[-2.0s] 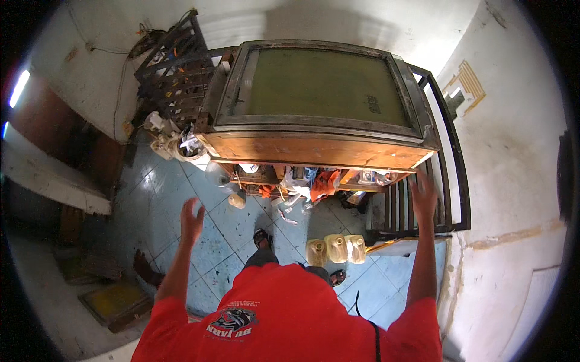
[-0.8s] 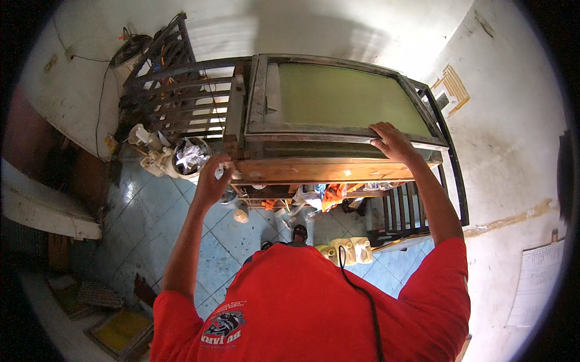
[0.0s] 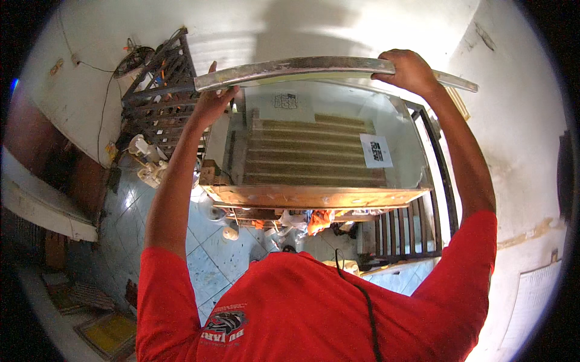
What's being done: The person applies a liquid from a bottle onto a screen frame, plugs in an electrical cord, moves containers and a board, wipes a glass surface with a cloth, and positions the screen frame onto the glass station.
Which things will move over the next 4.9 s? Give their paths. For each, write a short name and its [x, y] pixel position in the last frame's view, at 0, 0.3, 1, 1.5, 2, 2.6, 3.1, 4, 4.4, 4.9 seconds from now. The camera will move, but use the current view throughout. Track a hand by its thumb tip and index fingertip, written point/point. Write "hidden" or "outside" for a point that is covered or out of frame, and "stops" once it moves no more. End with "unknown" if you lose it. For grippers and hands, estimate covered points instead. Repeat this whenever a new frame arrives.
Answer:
metal screen frame with green mesh: [322, 71] [290, 27] [24, 190] [61, 264] [89, 271] [71, 218] [63, 189] [74, 202] [74, 201] [73, 196]
left hand: [235, 88]/[214, 63] [182, 62]/[176, 57] unknown
right hand: [379, 75]/[385, 58] [393, 23]/outside unknown

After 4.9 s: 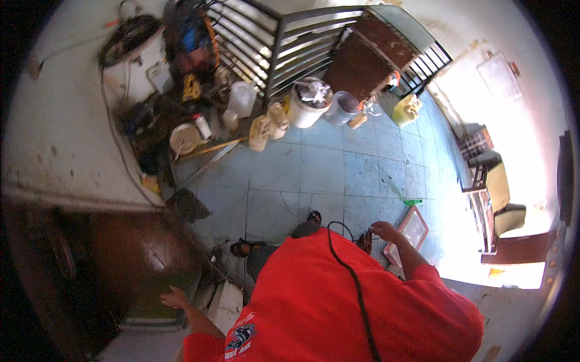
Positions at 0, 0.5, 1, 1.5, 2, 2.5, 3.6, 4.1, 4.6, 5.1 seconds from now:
small paper printed with CREW: hidden hidden [426, 31] [426, 31] [426, 31] [421, 32] [451, 70] [455, 123] [451, 95] [457, 88]
large paper with outlined lettering: [399, 18] [399, 18] [399, 18] [399, 18] [399, 18] [399, 18] [399, 18] [397, 17] [435, 25] [447, 55]
left hand: [171, 287]/[162, 293] [264, 209]/[253, 205] [304, 122]/[299, 120] [376, 81]/[372, 78] [354, 140]/[350, 141] [381, 108]/[378, 109] [374, 14]/[369, 10] [381, 10]/[377, 9] [418, 16]/[413, 13] [433, 46]/[430, 44]
right hand: [372, 231]/[370, 228] [395, 214]/[393, 212] [407, 207]/[406, 209] [427, 189]/[426, 192] [441, 59]/[442, 61] [423, 36]/[424, 36] [455, 78]/[455, 81] [456, 131]/[457, 131] [452, 104]/[451, 104] [458, 97]/[455, 96]

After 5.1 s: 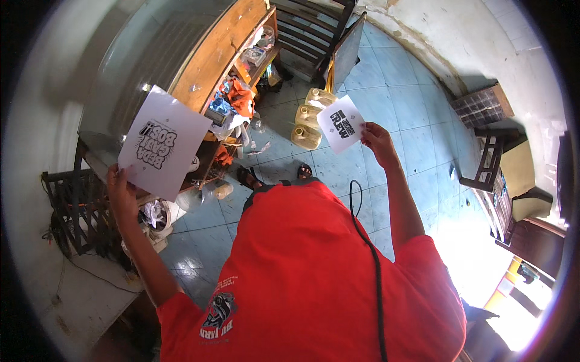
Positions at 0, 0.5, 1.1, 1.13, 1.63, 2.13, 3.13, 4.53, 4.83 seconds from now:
small paper printed with CREW: [342, 124] [353, 128] [356, 131] [356, 131] [359, 130] [360, 132] [361, 135] stops
large paper with outlined lettering: [160, 144] [182, 152] [180, 158] [180, 158] [187, 160] [193, 163] [201, 163] [210, 164] [210, 165]
left hand: [122, 168]/[121, 163] [138, 175]/[138, 171] [137, 181]/[135, 175] [137, 181]/[136, 175] [144, 182]/[142, 175] [153, 184]/[151, 175] [165, 178]/[167, 172] [167, 182]/[165, 175] [167, 183]/[164, 176]
right hand: [365, 132]/[361, 126] [374, 133]/[369, 127] [377, 136]/[371, 130] [377, 136]/[372, 130] [382, 136]/[376, 129] [385, 137]/[377, 132] [385, 137]/[379, 131] stops

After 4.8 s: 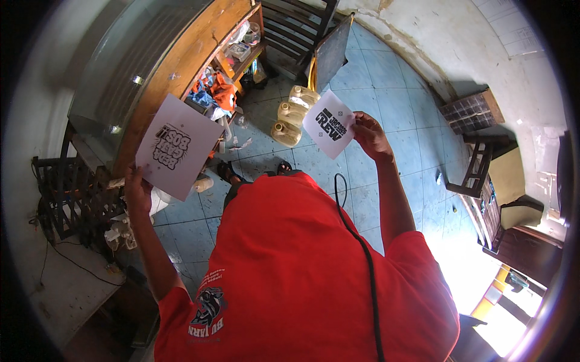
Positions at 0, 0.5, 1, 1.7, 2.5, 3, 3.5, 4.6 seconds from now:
small paper printed with CREW: [330, 124] [328, 121] [298, 137] [220, 83] hidden hidden hidden hidden
large paper with outlined lettering: [175, 147] [175, 150] [200, 163] [197, 112] stops
left hand: [140, 165]/[138, 159] [144, 171]/[143, 164] [185, 179]/[182, 179] [191, 125]/[189, 124] [194, 120]/[198, 119] [229, 219]/[223, 220] [208, 189]/[210, 192] [310, 215]/[306, 209]
right hand: [355, 125]/[349, 117] [353, 123]/[346, 115] [308, 134]/[304, 129] [230, 87]/[229, 84] [220, 82]/[221, 80] [318, 166]/[323, 162] [346, 185]/[348, 181] [249, 315]/[247, 312]

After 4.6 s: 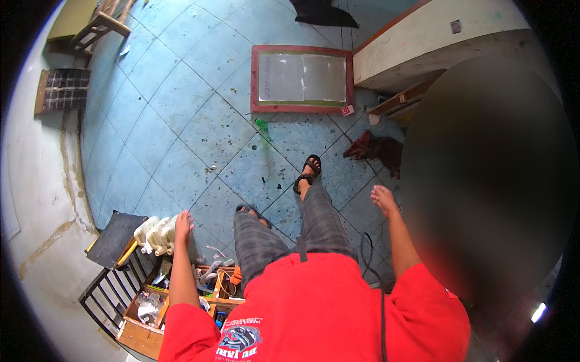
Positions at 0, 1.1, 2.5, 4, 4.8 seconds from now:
red wooden screen frame: [302, 80] [303, 78] [205, 285] outside outside
small red and white card: [348, 110] [348, 110] [329, 198] [136, 335] [136, 335]
left hand: [185, 211]/[188, 212] [246, 95]/[247, 100] [232, 342]/[238, 329] outside outside
right hand: [375, 187]/[373, 187] [356, 94]/[356, 100] [337, 162]/[315, 141] [135, 354]/[134, 342] [132, 352]/[129, 342]

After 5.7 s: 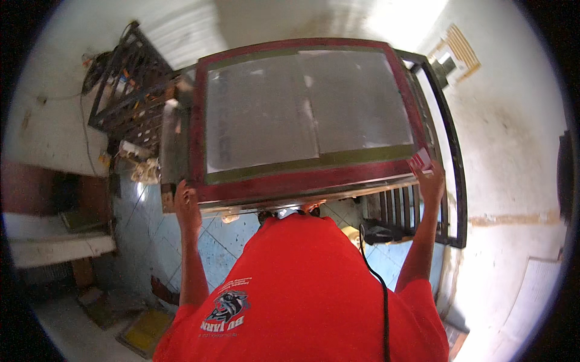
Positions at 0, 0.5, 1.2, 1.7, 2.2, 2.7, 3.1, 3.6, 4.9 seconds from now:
red wooden screen frame: [308, 113] [294, 111] [304, 110] [286, 111] [286, 106] [279, 108] stops
small red and white card: [420, 162] [422, 161] [429, 160] [402, 140] [235, 144] [222, 56] [216, 68] [217, 168] [270, 62]
left hand: [194, 190]/[185, 182] [206, 202]/[185, 187] [209, 204]/[187, 186] [213, 206]/[195, 186] [221, 208]/[202, 191] [222, 210]/[203, 193] [222, 209]/[203, 192] stops
right hand: [417, 166]/[430, 164] [414, 162]/[426, 161] [423, 163]/[441, 160] [404, 146]/[409, 140] [247, 141]/[247, 137] [225, 54]/[229, 52] [226, 69]/[227, 67] [225, 162]/[227, 162] [271, 61]/[278, 60]

